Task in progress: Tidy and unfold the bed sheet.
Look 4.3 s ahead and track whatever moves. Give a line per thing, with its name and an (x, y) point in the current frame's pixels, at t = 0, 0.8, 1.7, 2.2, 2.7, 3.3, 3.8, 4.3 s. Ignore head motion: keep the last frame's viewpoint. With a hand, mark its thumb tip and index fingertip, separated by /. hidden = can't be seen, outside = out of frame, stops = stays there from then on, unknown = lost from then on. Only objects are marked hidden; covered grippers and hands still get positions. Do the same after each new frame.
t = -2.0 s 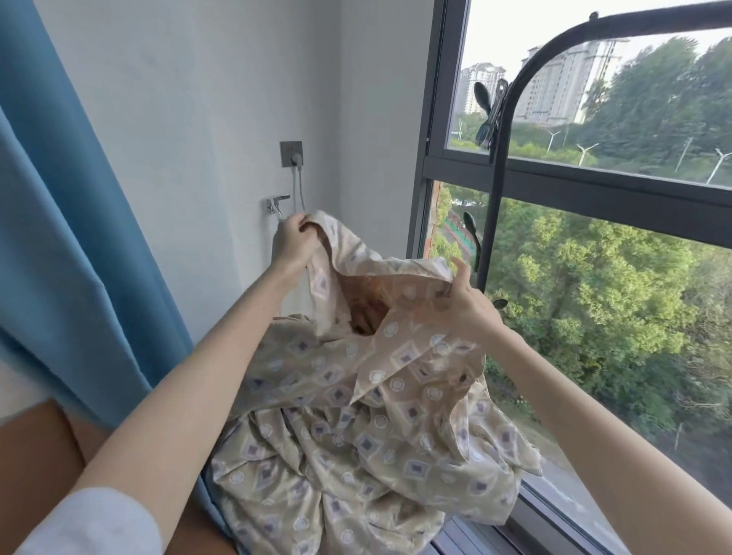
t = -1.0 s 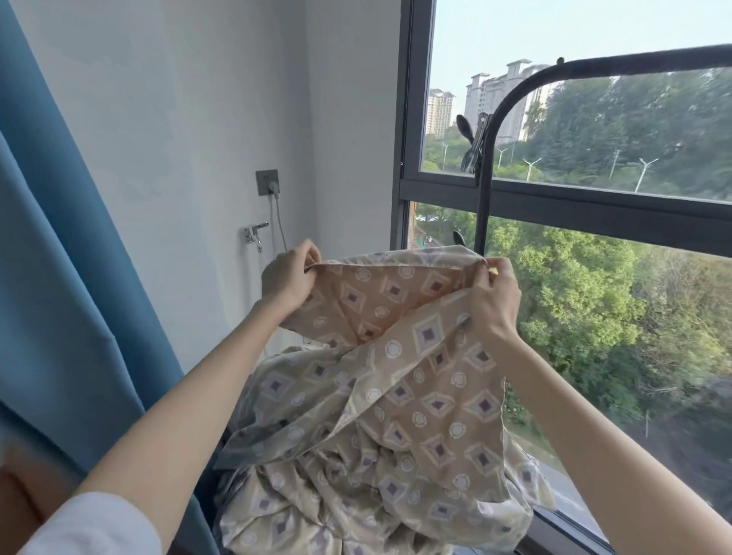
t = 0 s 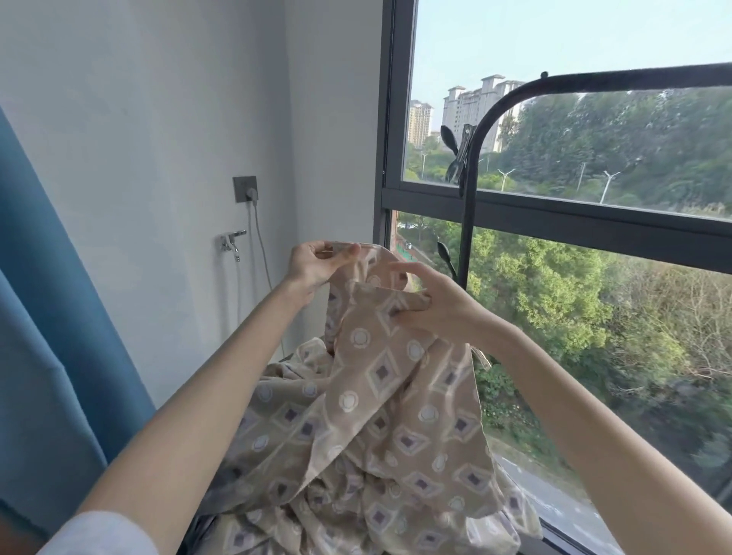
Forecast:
beige diamond-patterned bed sheet: (372, 429) (366, 441) (352, 437) (347, 425) (344, 409) (334, 417) stops
left hand: (364, 245)/(347, 250) (348, 275)/(356, 279) (322, 239)/(333, 243) (291, 228)/(303, 232) (262, 218)/(274, 221) (289, 221)/(300, 225) (298, 209)/(307, 213) (286, 209)/(296, 214)
right hand: (391, 319)/(385, 266) (379, 298)/(376, 291) (362, 357)/(365, 353) (420, 361)/(409, 325) (392, 326)/(411, 297) (384, 276)/(384, 256) (361, 309)/(366, 300) (385, 325)/(391, 331)

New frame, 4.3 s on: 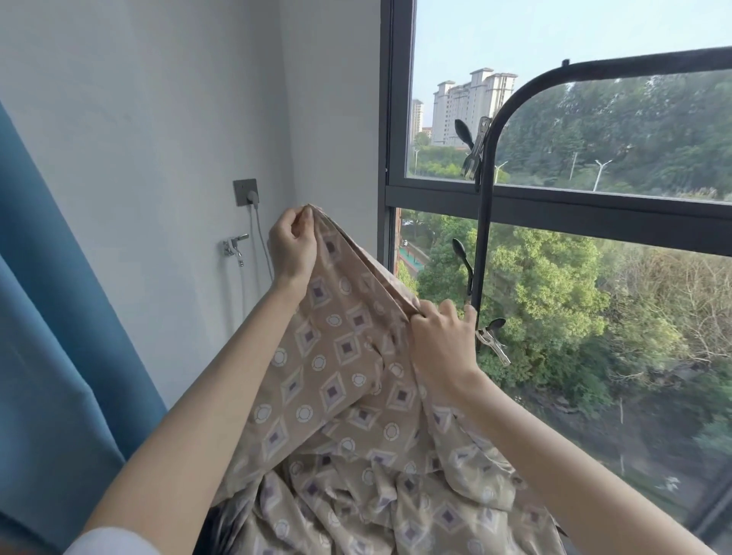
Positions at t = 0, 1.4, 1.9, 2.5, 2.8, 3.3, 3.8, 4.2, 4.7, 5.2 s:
beige diamond-patterned bed sheet: (366, 423) (370, 431) (376, 425) (374, 428) (385, 438) (387, 444) (386, 443) (402, 381) (385, 430) (394, 441)
left hand: (306, 210)/(316, 216) (249, 255)/(256, 254) (258, 235)/(264, 234) (315, 247)/(297, 220) (396, 321)/(404, 294) (386, 284)/(402, 280) (379, 268)/(387, 263) (311, 217)/(318, 215) (307, 269)/(308, 266) (395, 306)/(421, 307)
right hand: (413, 326)/(417, 332) (437, 302)/(452, 323) (474, 312)/(472, 326) (451, 297)/(438, 297) (440, 301)/(430, 302) (446, 327)/(446, 339) (456, 361)/(469, 384) (483, 218)/(478, 213) (465, 320)/(459, 323) (453, 321)/(453, 329)

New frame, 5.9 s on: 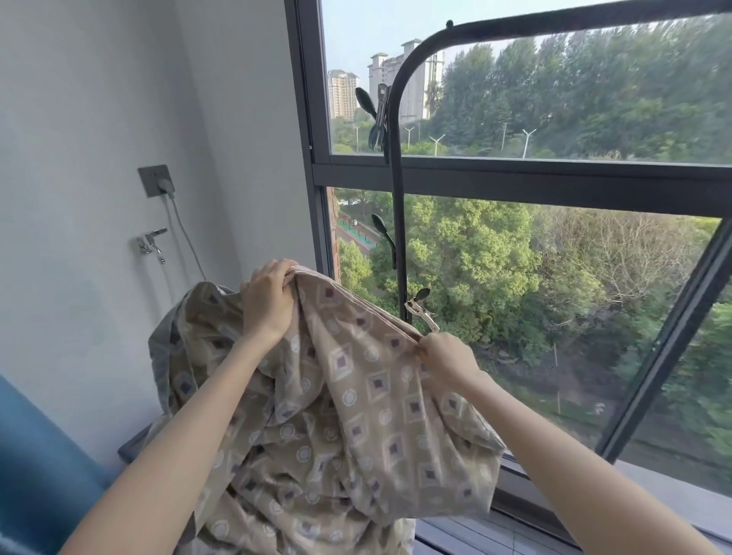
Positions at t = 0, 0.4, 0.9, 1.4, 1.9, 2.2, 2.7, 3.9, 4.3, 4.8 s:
beige diamond-patterned bed sheet: (320, 423) (327, 403) (326, 415) (323, 412) (323, 410) (335, 403) (328, 417) (342, 413) (321, 424) (325, 413)
left hand: (278, 279)/(292, 268) (248, 266)/(261, 256) (336, 313)/(345, 271) (332, 258)/(349, 252) (302, 262)/(318, 250) (291, 266)/(303, 257) (281, 284)/(288, 274) (277, 297)/(292, 287) (318, 281)/(333, 274) (297, 285)/(305, 283)
right hand: (426, 347)/(426, 359) (454, 288)/(439, 281) (448, 298)/(434, 290) (421, 353)/(444, 358) (492, 341)/(480, 338) (511, 292)/(500, 288) (448, 343)/(455, 358) (552, 276)/(546, 287) (426, 338)/(443, 301) (440, 248)/(430, 256)

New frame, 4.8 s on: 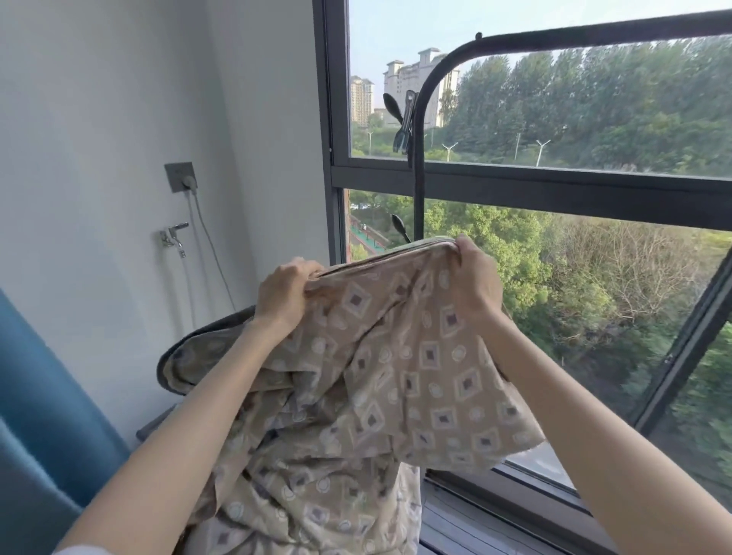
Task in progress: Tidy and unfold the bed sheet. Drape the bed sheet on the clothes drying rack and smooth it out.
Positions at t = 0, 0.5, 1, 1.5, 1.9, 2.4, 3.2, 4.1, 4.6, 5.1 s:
beige diamond-patterned bed sheet: (343, 400) (334, 401) (346, 422) (470, 400) (673, 414) outside outside outside outside outside
left hand: (320, 278)/(327, 276) (241, 289)/(249, 278) (281, 306)/(316, 263) (376, 141)/(361, 106) (499, 104)/outside (625, 42)/outside outside unknown
right hand: (459, 248)/(449, 255) (407, 303)/(435, 248) (524, 291)/(507, 297) (716, 193)/(706, 124) outside unknown

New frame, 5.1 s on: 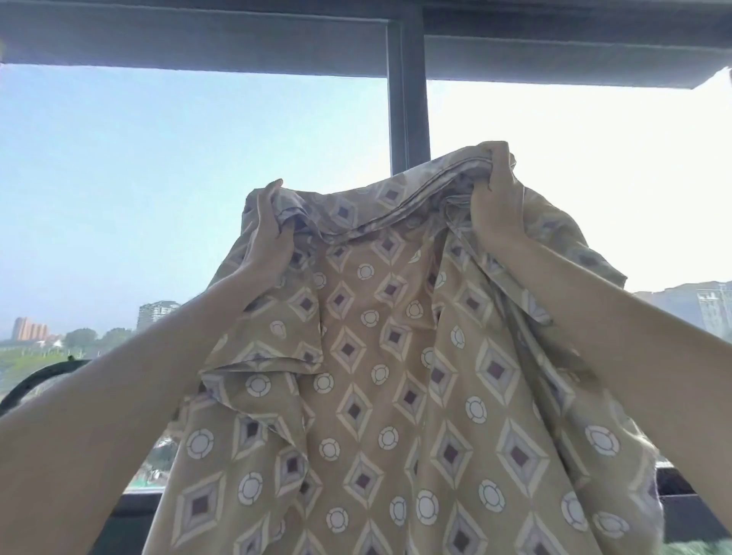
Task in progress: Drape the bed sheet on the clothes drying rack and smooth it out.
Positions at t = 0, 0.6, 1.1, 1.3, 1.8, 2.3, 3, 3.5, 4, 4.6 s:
beige diamond-patterned bed sheet: (400, 372) (410, 416) (408, 433) (404, 449) (399, 484) (384, 520) outside outside (381, 517) outside
left hand: (288, 216)/(278, 181) (326, 333)/(320, 276) (330, 338)/(323, 327) (317, 334)/(322, 324) (309, 338)/(309, 303) (300, 339)/(307, 319) (290, 550)/(309, 425) (217, 350)/(226, 333) (209, 320)/(221, 307) (235, 343)/(227, 341)
right hand: (490, 184)/(475, 158) (477, 230)/(459, 210) (468, 249)/(451, 231) (466, 272)/(451, 250) (423, 320)/(428, 307) (388, 386)/(394, 353) (382, 384)/(408, 376) (387, 386)/(408, 372) (383, 385)/(408, 373) (378, 390)/(415, 385)

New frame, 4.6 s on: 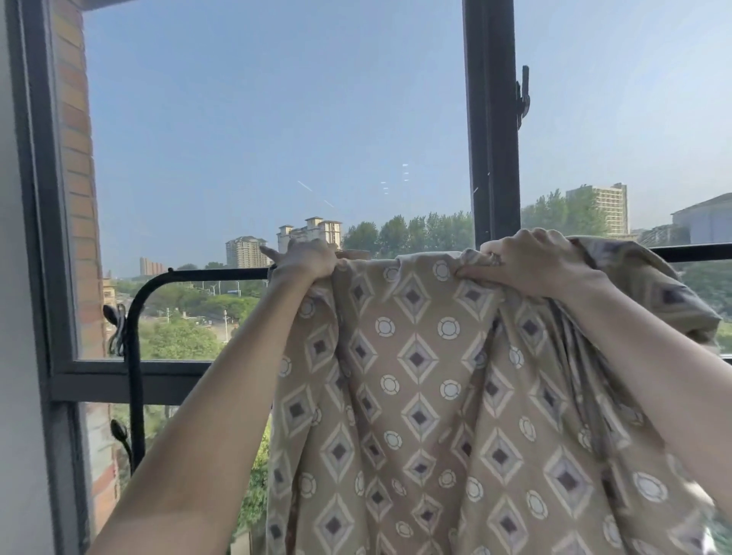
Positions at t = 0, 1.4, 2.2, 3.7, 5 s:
beige diamond-patterned bed sheet: (469, 400) (452, 384) (472, 381) (422, 413) (564, 354)
left hand: (330, 245)/(321, 245) (311, 164)/(318, 174) (405, 231)/(396, 236) (501, 251)/(492, 244) (674, 214)/(658, 191)
right hand: (461, 274)/(496, 271) (472, 262)/(508, 273) (492, 200)/(504, 216) (544, 365)/(582, 280) (719, 196)/(706, 178)

